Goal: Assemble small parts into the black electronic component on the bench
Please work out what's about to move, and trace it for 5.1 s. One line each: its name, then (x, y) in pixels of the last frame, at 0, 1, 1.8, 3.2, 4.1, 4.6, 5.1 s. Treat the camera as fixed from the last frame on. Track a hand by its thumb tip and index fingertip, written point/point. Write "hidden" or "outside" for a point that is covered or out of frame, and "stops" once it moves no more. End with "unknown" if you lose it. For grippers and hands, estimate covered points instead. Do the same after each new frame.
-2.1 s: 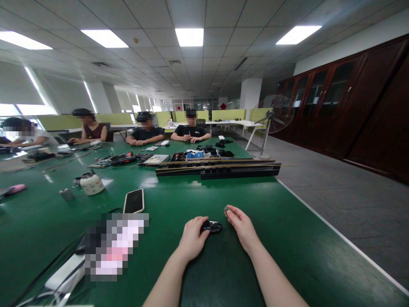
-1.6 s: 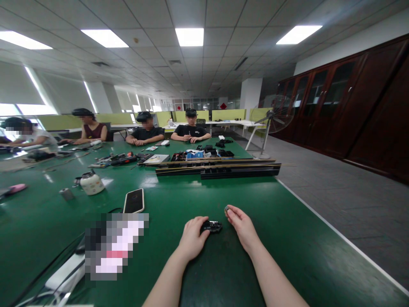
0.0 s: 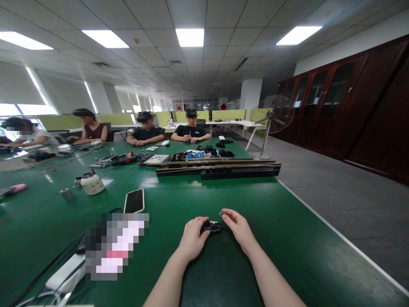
small round gray part: (221, 213) (213, 228) (211, 224) stops
left hand: (207, 231)/(209, 220) (206, 232)/(210, 219) (202, 226)/(206, 217) (202, 226)/(206, 218) (201, 218)/(203, 214) (183, 208)/(185, 215) (195, 215)/(196, 210)
right hand: (222, 215)/(221, 210) (216, 233)/(211, 227) (219, 232)/(214, 217) stops

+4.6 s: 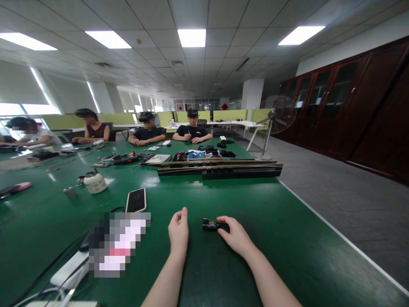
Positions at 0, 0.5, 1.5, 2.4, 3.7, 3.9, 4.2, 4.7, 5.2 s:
small round gray part: (212, 223) (212, 224) (213, 227) (217, 219) (225, 211) stops
left hand: (185, 207)/(187, 214) (196, 215)/(198, 210) (206, 231)/(208, 217) stops
right hand: (220, 230)/(216, 220) (220, 230)/(216, 220) (216, 233)/(213, 227) (218, 223)/(217, 219) (225, 212)/(225, 209) stops

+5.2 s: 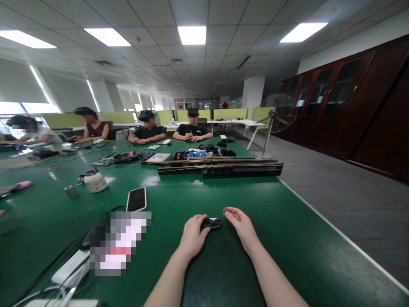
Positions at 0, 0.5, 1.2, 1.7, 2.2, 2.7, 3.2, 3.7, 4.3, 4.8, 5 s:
small round gray part: (225, 210) (219, 214) (214, 225) stops
right hand: (225, 212)/(225, 209) (220, 218)/(219, 213) (216, 229)/(213, 224) (216, 229)/(213, 224) (218, 231)/(215, 219) (219, 231)/(216, 218) (220, 230)/(216, 219) (219, 230)/(216, 219) (218, 230)/(216, 219) stops

